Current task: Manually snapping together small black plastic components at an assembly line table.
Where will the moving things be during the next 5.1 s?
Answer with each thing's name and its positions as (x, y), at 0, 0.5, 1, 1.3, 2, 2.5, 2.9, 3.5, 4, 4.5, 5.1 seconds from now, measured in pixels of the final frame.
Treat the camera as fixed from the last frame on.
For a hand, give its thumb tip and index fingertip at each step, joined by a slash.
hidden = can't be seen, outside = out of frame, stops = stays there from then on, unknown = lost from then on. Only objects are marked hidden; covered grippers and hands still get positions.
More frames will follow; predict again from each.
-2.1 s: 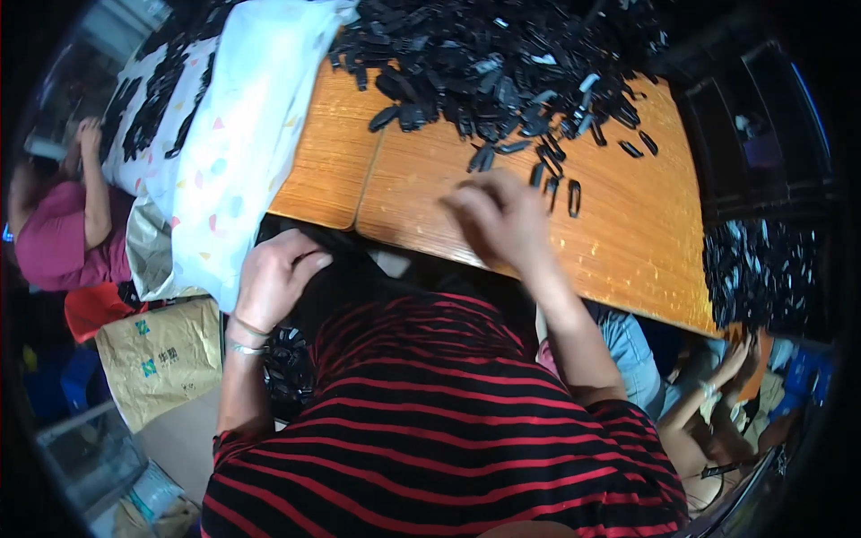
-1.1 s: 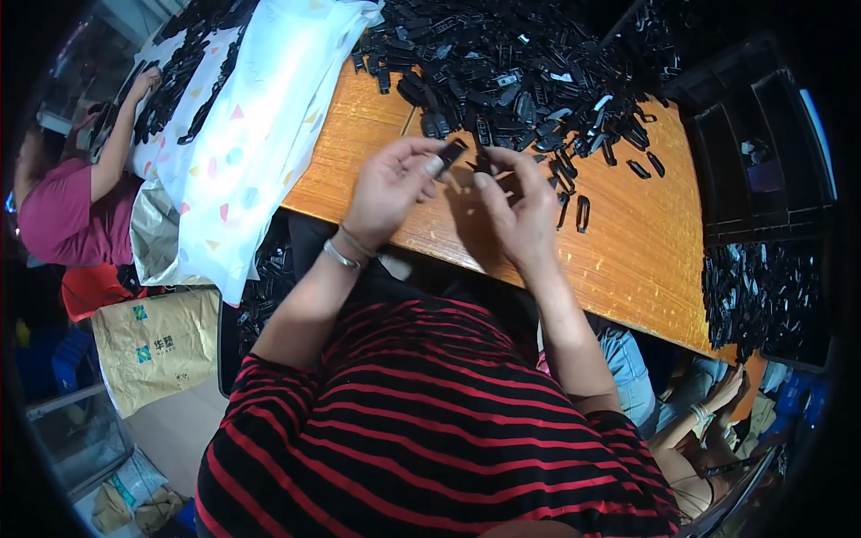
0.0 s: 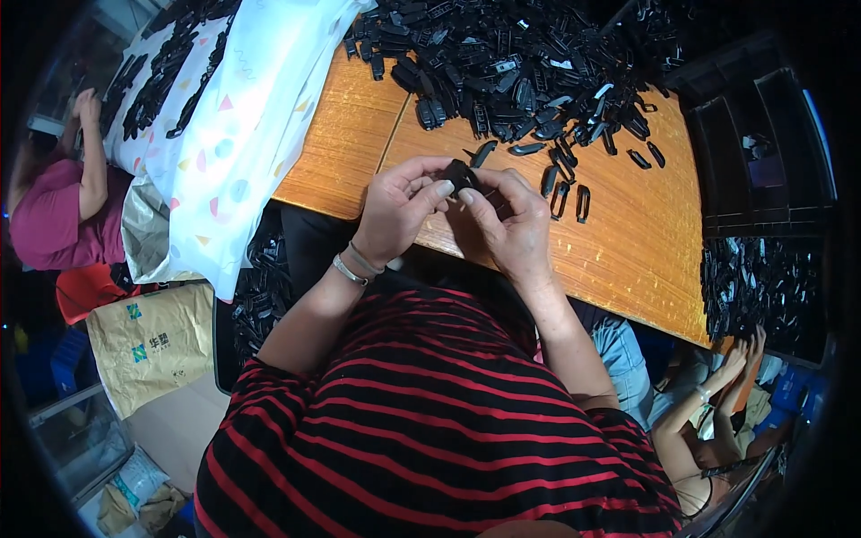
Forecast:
black plastic buckle body: (455, 176) (443, 194) hidden hidden hidden hidden hidden hidden hidden hidden hidden
black plastic loop frame: (468, 180) (451, 202) hidden hidden hidden hidden hidden hidden hidden hidden hidden
black plastic buckle body: hidden hidden hidden hidden hidden hidden (443, 159) (434, 156) (438, 163) (414, 208) hidden
black plastic loop frame: (483, 153) (483, 153) (483, 153) (480, 151) (505, 172) (490, 183) (466, 165) (460, 161) (454, 172) hidden hidden
small black plastic spike: (468, 153) (468, 153) (468, 153) (468, 153) (468, 153) (468, 153) (468, 153) (468, 153) (468, 153) (468, 153) (481, 188)
left hand: (446, 185)/(453, 165) (442, 190)/(452, 196) (347, 232)/(350, 233) (319, 213)/(321, 200) (417, 125)/(429, 105) (420, 125)/(431, 109) (437, 170)/(439, 151) (431, 165)/(434, 145) (435, 176)/(441, 156) (409, 182)/(425, 203) (314, 206)/(314, 195)
right hand: (467, 193)/(473, 173) (432, 213)/(462, 182) (418, 228)/(418, 195) (490, 163)/(483, 145) (508, 179)/(518, 154) (491, 192)/(497, 170) (459, 172)/(466, 151) (460, 174)/(467, 154) (451, 185)/(458, 168) (400, 227)/(415, 186) (485, 192)/(487, 181)

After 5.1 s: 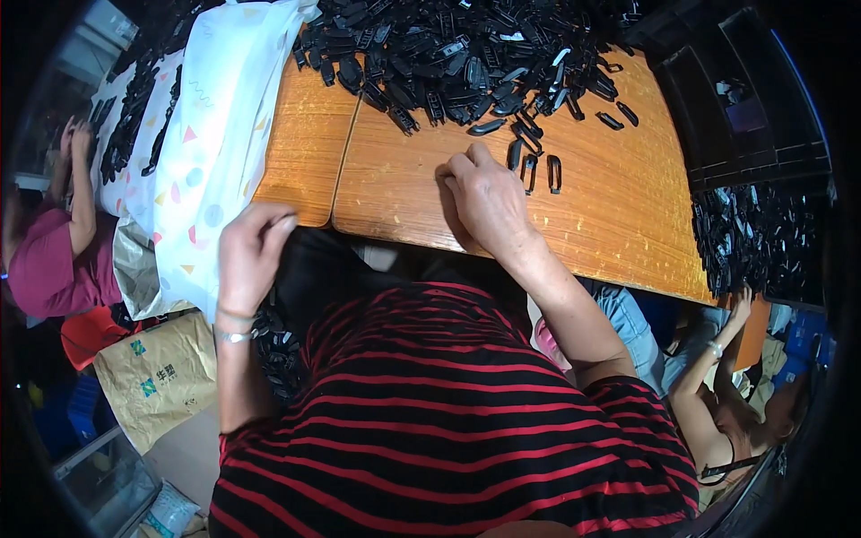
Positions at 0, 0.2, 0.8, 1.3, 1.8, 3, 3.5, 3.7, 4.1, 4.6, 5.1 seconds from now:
small black plastic spike: (455, 186) (458, 194) (464, 214) hidden hidden hidden hidden hidden hidden hidden hidden
black plastic buckle body: (404, 120) (404, 120) (401, 128) (343, 149) (453, 171) (430, 158) (417, 176) (413, 202) hidden hidden hidden
black plastic loop frame: (529, 174) (529, 174) (529, 174) (529, 174) (489, 173) (439, 159) (428, 179) hidden hidden hidden hidden
black plastic loop frame: (514, 155) (514, 155) (514, 155) (514, 155) (514, 155) (514, 155) (514, 155) (514, 155) (514, 155) (477, 157) (413, 166)
left hand: (284, 221)/(282, 211) (360, 155)/(364, 139) (391, 133)/(389, 118) (333, 149)/(347, 132) (435, 161)/(450, 163) (422, 168)/(424, 147) (418, 180)/(425, 164) (403, 176)/(422, 193) (306, 245)/(306, 251) (379, 104)/(361, 95) (377, 114)/(360, 109)
right hand: (450, 178)/(450, 167) (462, 203)/(461, 190) (493, 201)/(485, 185) (437, 215)/(422, 199) (494, 184)/(497, 165) (447, 173)/(448, 149) (421, 195)/(437, 159) (393, 221)/(411, 171) (447, 199)/(444, 175) (491, 172)/(490, 153) (431, 183)/(431, 156)

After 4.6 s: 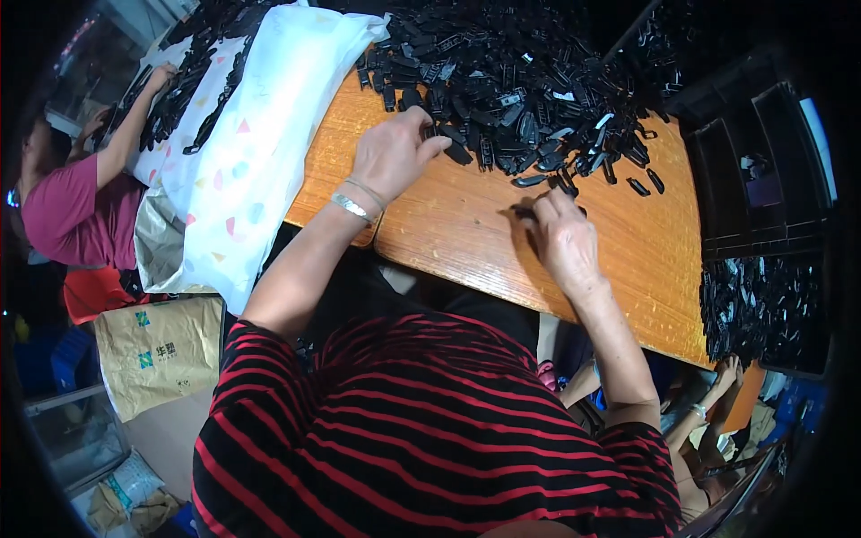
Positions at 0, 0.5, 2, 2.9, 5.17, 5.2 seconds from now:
black plastic loop frame: (526, 211) (470, 209) (432, 225) hidden hidden hidden
black plastic buckle body: (429, 132) (432, 140) (424, 218) hidden hidden hidden
black plastic loop frame: (585, 227) (585, 227) (585, 227) (565, 211) (466, 204) (467, 207)
left hand: (439, 139)/(423, 126) (433, 148)/(418, 139) (418, 192)/(431, 212) (461, 165)/(469, 150) (454, 206)/(460, 182) (454, 209)/(460, 185)
right hand: (528, 223)/(531, 206) (473, 224)/(479, 199) (408, 236)/(428, 201) (552, 215)/(564, 199) (475, 212)/(475, 188) (473, 216)/(474, 192)

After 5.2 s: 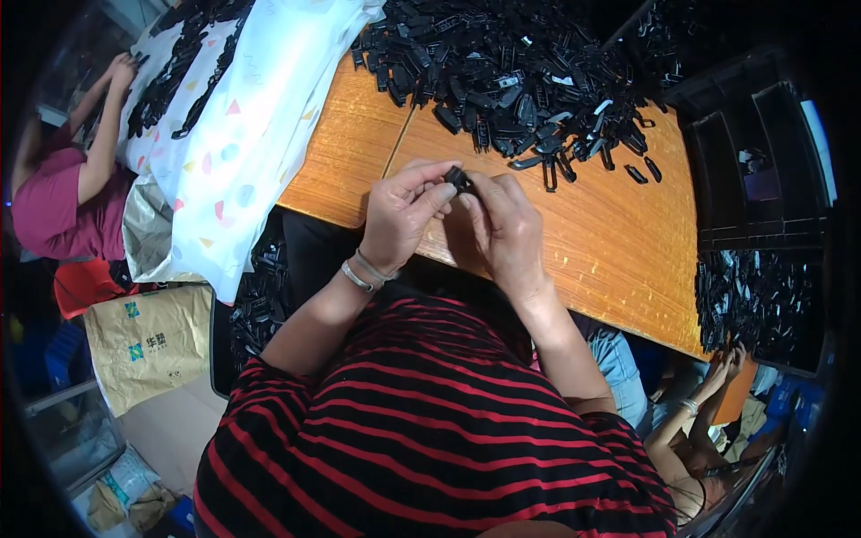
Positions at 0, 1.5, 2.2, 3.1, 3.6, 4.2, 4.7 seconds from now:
black plastic buckle body: hidden (450, 122) (445, 152) (451, 165) (446, 211) hidden hidden
black plastic loop frame: hidden (514, 162) (478, 184) (466, 172) (452, 216) hidden hidden
black plastic loop frame: (549, 174) (549, 174) (549, 174) (549, 174) (549, 174) (551, 172) (523, 180)
left hand: (449, 189)/(455, 165) (444, 117)/(442, 111) (440, 156)/(428, 143) (448, 177)/(454, 158) (439, 184)/(450, 197) (393, 175)/(395, 158) (477, 141)/(465, 128)
right hand: (469, 197)/(469, 172) (526, 168)/(525, 157) (489, 197)/(498, 184) (462, 186)/(470, 169) (420, 221)/(438, 179) (536, 178)/(550, 165) (514, 190)/(521, 167)

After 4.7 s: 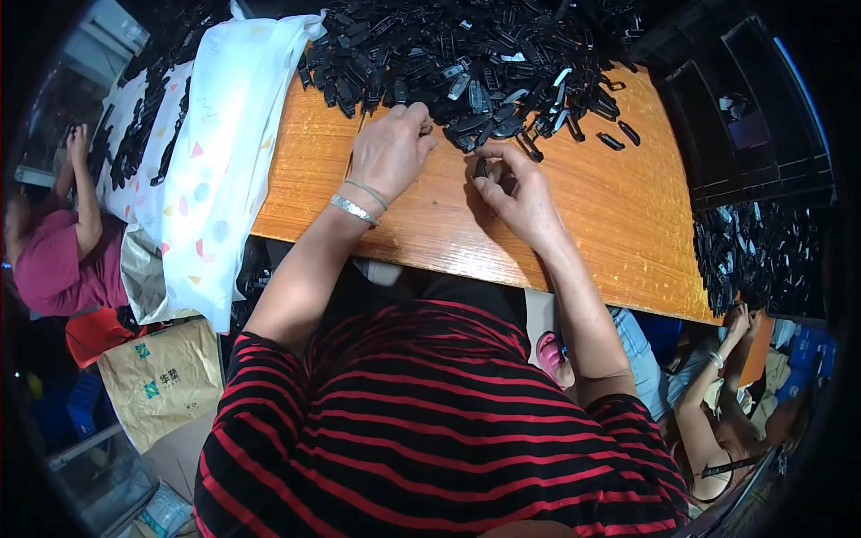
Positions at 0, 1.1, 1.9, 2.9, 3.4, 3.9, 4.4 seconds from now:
black plastic loop frame: (484, 169) (431, 163) (396, 221) hidden hidden hidden hidden
black plastic buckle body: hidden (420, 161) (393, 214) hidden hidden hidden hidden
left hand: (434, 138)/(420, 127) (416, 170)/(422, 147) (386, 188)/(402, 205) (432, 186)/(436, 176) (408, 174)/(426, 162) (417, 182)/(425, 168) (422, 183)/(425, 161)
right hand: (480, 180)/(484, 156) (438, 178)/(444, 154) (378, 235)/(391, 195) (435, 195)/(453, 179) (499, 139)/(489, 123) (476, 184)/(471, 174) (454, 185)/(458, 166)

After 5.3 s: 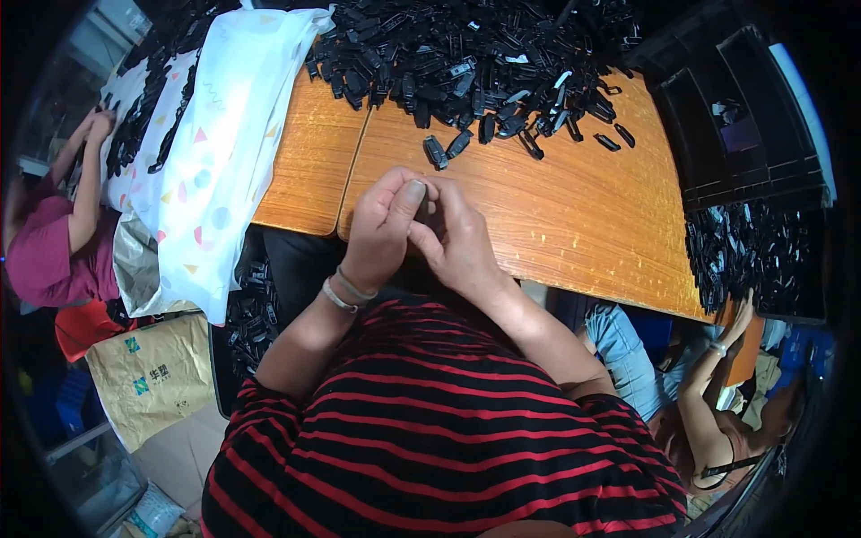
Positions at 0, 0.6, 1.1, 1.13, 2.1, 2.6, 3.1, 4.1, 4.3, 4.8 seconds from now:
black plastic buckle body: (435, 152) (435, 152) (438, 159) (439, 156) (449, 161) (444, 174) (417, 199) hidden hidden hidden
black plastic loop frame: (530, 144) (530, 144) (519, 155) (515, 159) (467, 163) (456, 182) hidden hidden hidden hidden
black plastic loop frame: hidden hidden hidden hidden hidden hidden hidden (517, 137) (523, 149) (492, 160)
left hand: (416, 183)/(430, 193) (299, 256)/(299, 249) (425, 164)/(436, 143) (427, 163)/(438, 143) (446, 171)/(447, 148) (446, 180)/(454, 164) (406, 177)/(420, 198) (464, 156)/(459, 142) (471, 162)/(467, 145) (462, 157)/(465, 145)
right hand: (404, 223)/(420, 181) (449, 197)/(459, 171) (528, 164)/(532, 151) (525, 169)/(528, 156) (466, 175)/(472, 158) (447, 193)/(460, 170) (396, 220)/(413, 181) (514, 150)/(511, 131) (517, 153)/(520, 138) (483, 176)/(492, 159)

